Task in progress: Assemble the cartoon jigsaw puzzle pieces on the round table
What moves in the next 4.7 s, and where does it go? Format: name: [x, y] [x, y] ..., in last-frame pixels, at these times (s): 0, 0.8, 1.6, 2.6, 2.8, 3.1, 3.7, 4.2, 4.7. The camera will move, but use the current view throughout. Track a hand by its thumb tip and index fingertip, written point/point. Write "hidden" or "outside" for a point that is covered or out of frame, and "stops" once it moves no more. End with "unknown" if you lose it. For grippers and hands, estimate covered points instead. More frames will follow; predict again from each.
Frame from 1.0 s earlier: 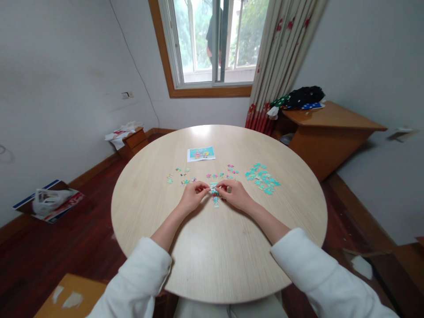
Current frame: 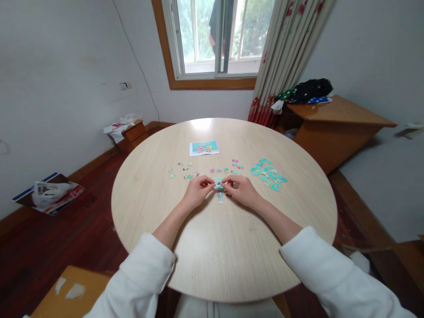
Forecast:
white, green and black jigsaw piece: [219, 185] [221, 180] [227, 176] [225, 177] stops
left hand: [215, 185]/[215, 187] [217, 180]/[218, 183] [215, 185]/[215, 188] [211, 188]/[210, 188] stops
right hand: [222, 185]/[220, 186] [223, 178]/[223, 183] [225, 173]/[230, 176] [224, 180]/[221, 174] [224, 180]/[221, 174] [224, 180]/[220, 175] stops

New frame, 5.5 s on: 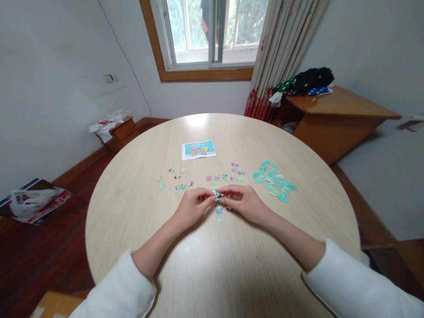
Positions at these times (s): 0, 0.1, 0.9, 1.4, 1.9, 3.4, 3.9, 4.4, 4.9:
right hand: [218, 199]/[213, 194] [218, 199]/[213, 193] [221, 194]/[219, 197] [221, 195]/[220, 198] [222, 195]/[221, 198] [221, 195]/[221, 198] [221, 195]/[221, 198] stops

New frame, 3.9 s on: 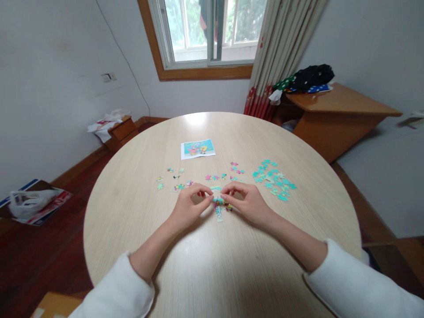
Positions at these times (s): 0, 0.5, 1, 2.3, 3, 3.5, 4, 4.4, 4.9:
white, green and black jigsaw piece: [217, 195] [218, 195] [218, 195] [224, 200] [225, 204] [225, 207] stops
left hand: [212, 196]/[212, 198] [213, 196]/[212, 201] [213, 196]/[213, 201] [216, 210]/[217, 208] [215, 204]/[216, 201] [216, 205]/[215, 203] [216, 205]/[214, 205] [216, 206]/[214, 204] [219, 209]/[215, 203]
right hand: [221, 195]/[220, 198] [221, 195]/[221, 200] [222, 195]/[223, 200] [229, 199]/[231, 203] [228, 202]/[232, 205] [229, 205]/[234, 209] stops

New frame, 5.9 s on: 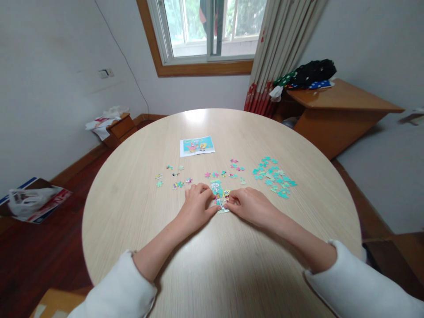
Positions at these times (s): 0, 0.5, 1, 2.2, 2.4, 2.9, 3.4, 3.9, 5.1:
left hand: [219, 206]/[214, 202] [218, 205]/[214, 202] [218, 206]/[214, 201] [202, 199]/[200, 201] [201, 200]/[200, 202] [207, 196]/[203, 203] [207, 194]/[203, 201] [204, 198]/[201, 202] [205, 197]/[205, 200]
right hand: [227, 203]/[234, 209] [227, 203]/[234, 210] [227, 202]/[234, 210] [227, 192]/[240, 201] stops

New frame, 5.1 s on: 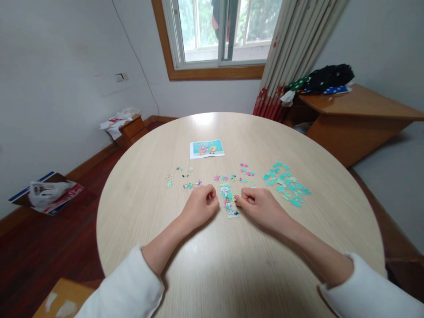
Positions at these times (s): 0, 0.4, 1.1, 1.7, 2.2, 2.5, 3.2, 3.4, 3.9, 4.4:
left hand: [214, 199]/[214, 203] [212, 202]/[210, 202] [203, 194]/[201, 195] [167, 172]/[164, 175] [163, 168]/[161, 171] [157, 171]/[158, 174] [170, 177]/[168, 176] [168, 177]/[168, 176] [169, 176]/[168, 175] [168, 166]/[166, 168]
right hand: [235, 196]/[251, 206] [235, 197]/[250, 207] [262, 172]/[277, 186] [265, 172]/[280, 185] [262, 174]/[278, 186] [261, 177]/[276, 188] stops

